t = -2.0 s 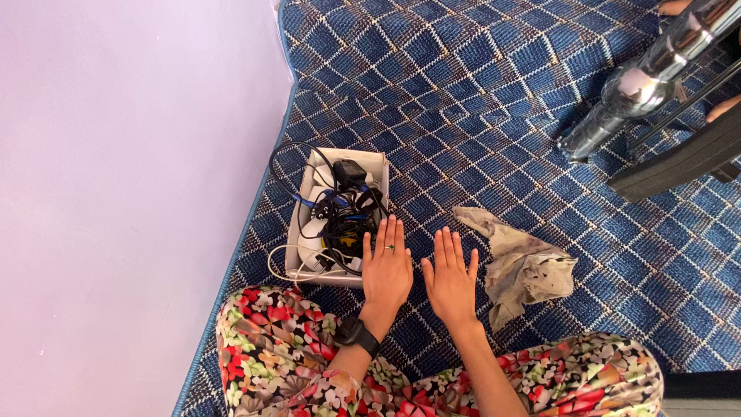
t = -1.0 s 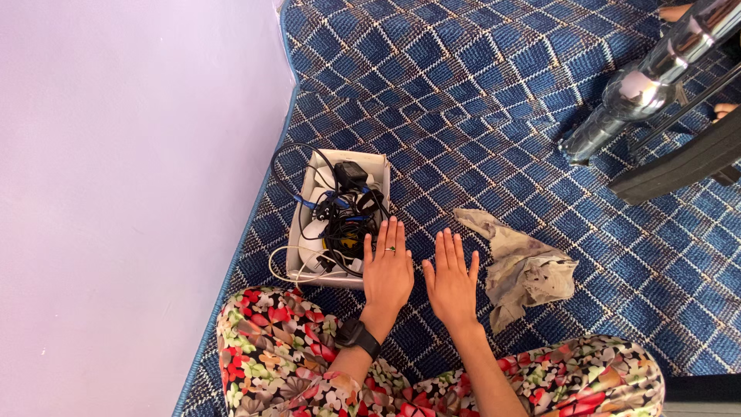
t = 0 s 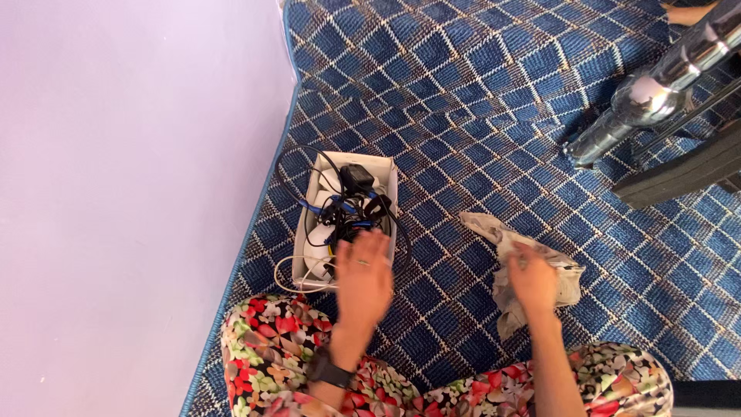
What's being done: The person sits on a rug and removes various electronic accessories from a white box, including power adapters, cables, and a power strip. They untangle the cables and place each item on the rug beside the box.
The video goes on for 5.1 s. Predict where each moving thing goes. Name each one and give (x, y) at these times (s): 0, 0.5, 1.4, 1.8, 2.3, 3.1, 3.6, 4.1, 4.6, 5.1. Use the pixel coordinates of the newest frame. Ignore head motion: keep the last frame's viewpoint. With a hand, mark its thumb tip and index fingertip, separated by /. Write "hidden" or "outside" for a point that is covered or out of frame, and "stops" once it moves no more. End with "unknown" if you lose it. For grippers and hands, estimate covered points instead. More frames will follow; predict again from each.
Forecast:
black power adapter with thick cord: (357, 178) (357, 178) (334, 172) (338, 168) (342, 194) (428, 206) (420, 231) (484, 213) (575, 211) (419, 254)
left hand: (385, 263)/(383, 236) (292, 226)/(293, 217) (280, 221)/(281, 216) (309, 221)/(306, 205) (337, 237)/(365, 229) (405, 281)/(395, 278) (345, 229)/(326, 199) (335, 236)/(338, 217) (394, 273)/(391, 268) (362, 245)/(364, 243)
right hand: (512, 254)/(516, 242) (346, 234)/(355, 234) (361, 222)/(365, 214) (386, 217)/(387, 226) (365, 263)/(369, 260) (427, 203)/(422, 191) (409, 227)/(408, 202) (484, 207)/(473, 191) (597, 216)/(576, 206) (477, 246)/(490, 252)

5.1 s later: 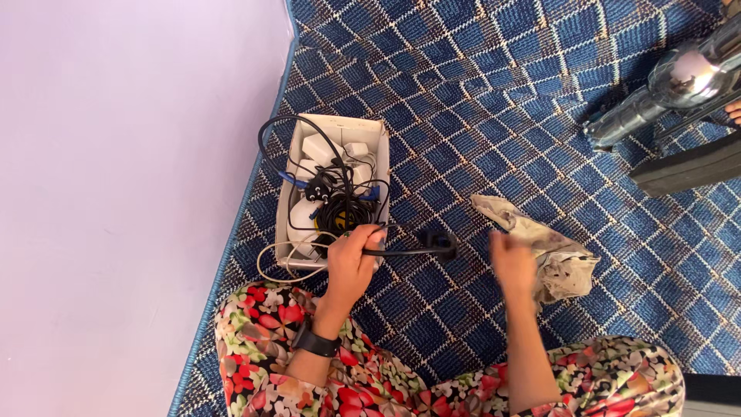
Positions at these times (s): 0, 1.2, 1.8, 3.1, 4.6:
black power adapter with thick cord: (438, 244) (389, 242) (443, 268) (393, 230) (431, 256)
thin black cable with blue connectors: (350, 191) (350, 191) (351, 182) (344, 190) (358, 210)
left hand: (380, 234)/(382, 231) (391, 249)/(381, 232) (356, 202)/(361, 192) (401, 256)/(399, 247) (311, 224)/(325, 198)
right hand: (490, 236)/(502, 242) (382, 263)/(390, 232) (639, 217)/(613, 205) (379, 267)/(375, 240) (493, 199)/(482, 190)

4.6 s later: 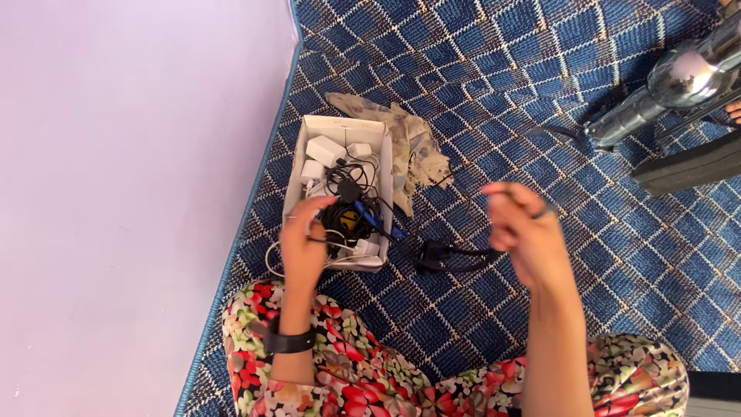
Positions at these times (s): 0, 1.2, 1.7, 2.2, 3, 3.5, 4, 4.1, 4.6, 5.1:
black power adapter with thick cord: (435, 256) (428, 254) (455, 279) (464, 295) (543, 260) (580, 222) (572, 231) (572, 230) (573, 219) (573, 219)
thin black cable with blue connectors: (364, 211) (279, 223) (325, 206) (332, 205) (347, 195) stops
left hand: (316, 225)/(330, 199) (257, 222)/(261, 219) (330, 246)/(331, 219) (404, 242)/(397, 243) (322, 204)/(306, 175) (458, 239)/(462, 216) (430, 248)/(432, 226) (427, 250)/(431, 228) (386, 250)/(395, 236) (386, 246)/(384, 230)
right hand: (497, 200)/(486, 191) (415, 253)/(422, 241) (488, 218)/(479, 207) (492, 224)/(484, 215) (699, 172)/(686, 162) (649, 190)/(656, 182) (530, 271)/(556, 229) (521, 274)/(556, 229) (516, 249)/(541, 227) (491, 252)/(528, 219)

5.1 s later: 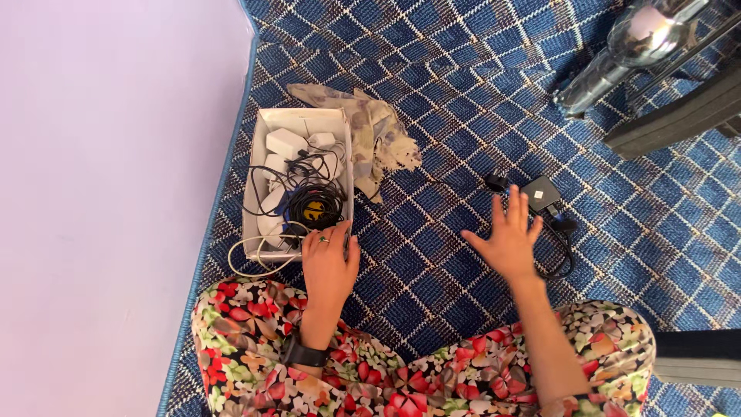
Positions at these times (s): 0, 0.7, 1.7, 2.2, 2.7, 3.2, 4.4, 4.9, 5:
black power adapter with thick cord: (541, 196) (541, 196) (541, 196) (541, 196) (541, 196) (541, 196) (541, 196) (555, 183) (552, 183)
thin black cable with blue connectors: (285, 202) (292, 200) (374, 237) (383, 260) (376, 243) (487, 161) (516, 193) stops
left hand: (350, 237)/(346, 222) (312, 227)/(320, 207) (375, 252)/(388, 245) (322, 253)/(325, 238) (363, 235)/(362, 233) (409, 265)/(427, 259) (412, 249)/(436, 235) stops
right hand: (464, 235)/(499, 198) (375, 255)/(372, 262) (391, 264)/(400, 205) (402, 255)/(396, 251) (404, 240)/(388, 247) (507, 184)/(494, 185) (530, 249)/(542, 237) (595, 180)/(606, 189) (602, 172)/(606, 180)

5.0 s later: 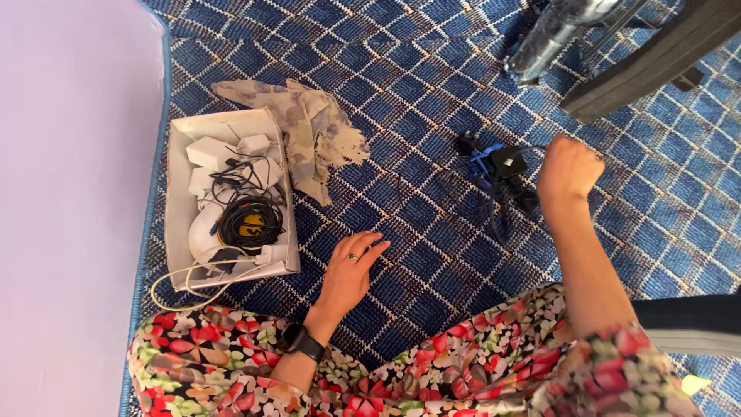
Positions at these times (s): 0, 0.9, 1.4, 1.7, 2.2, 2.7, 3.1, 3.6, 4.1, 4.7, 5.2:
stained beige cloth: (317, 130) (317, 130) (317, 130) (317, 130) (317, 130) (316, 129) (312, 262) (46, 275) (145, 281) stops
black power adapter with thick cord: (508, 166) (511, 166) (529, 166) (518, 171) stops
thin black cable with blue connectors: (468, 181) (479, 166) (492, 173) (460, 188) stops
left hand: (364, 260)/(385, 243) (360, 262)/(382, 243) (361, 261)/(382, 240) (320, 249)/(339, 229) (192, 240)/(183, 213) (207, 239)/(202, 211) (305, 258)/(278, 209) (79, 281)/(33, 274) (175, 265)/(168, 238) (225, 249)/(224, 256) (205, 249)/(206, 250)
right hand: (552, 151)/(558, 158) (449, 206)/(442, 184) (503, 200)/(500, 170) (477, 194)/(470, 182) (368, 195)/(365, 188) (321, 176)/(315, 156) (335, 254)/(338, 265) (329, 217)/(318, 218) (269, 241)/(258, 235) (262, 250)/(255, 236) (259, 230)/(261, 218)

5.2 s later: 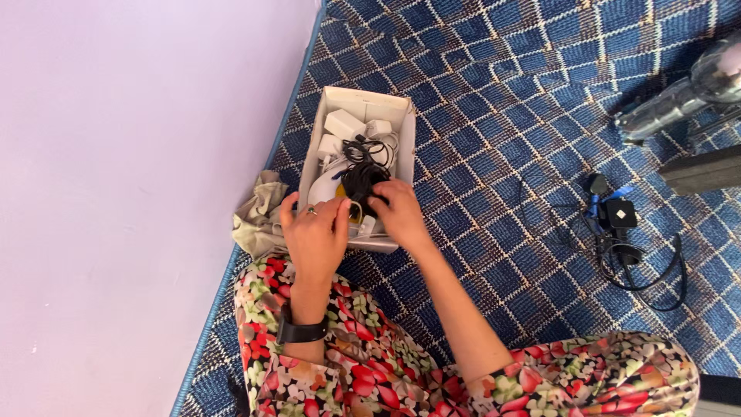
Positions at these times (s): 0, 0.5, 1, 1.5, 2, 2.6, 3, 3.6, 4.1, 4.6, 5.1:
coiled black power cable: (365, 185) (414, 150) (404, 186) (440, 217) (592, 203) (619, 217) (611, 219) (611, 229) stops
white charger with white cable: (367, 227) (345, 213) (368, 216) (368, 216) (368, 216) (368, 216) (368, 216) (368, 216) (368, 216) (363, 217) (405, 206)
left hand: (348, 202)/(343, 204) (295, 190)/(298, 192) (378, 210)/(391, 187) (416, 221)/(423, 193) (492, 249)/(498, 227) (498, 253)/(507, 244) (489, 253)/(500, 246) (418, 207)/(431, 200) (309, 201)/(319, 184) (320, 202)/(331, 185) (380, 208)/(380, 199)
right hand: (371, 201)/(373, 191) (440, 152)/(419, 142) (408, 223)/(414, 200) (471, 238)/(471, 202) (609, 212)/(610, 204) (624, 221)/(647, 222) (597, 227)/(650, 221) (575, 213)/(580, 196) (394, 198)/(386, 185) (367, 233)/(366, 204) (404, 216)/(418, 183)

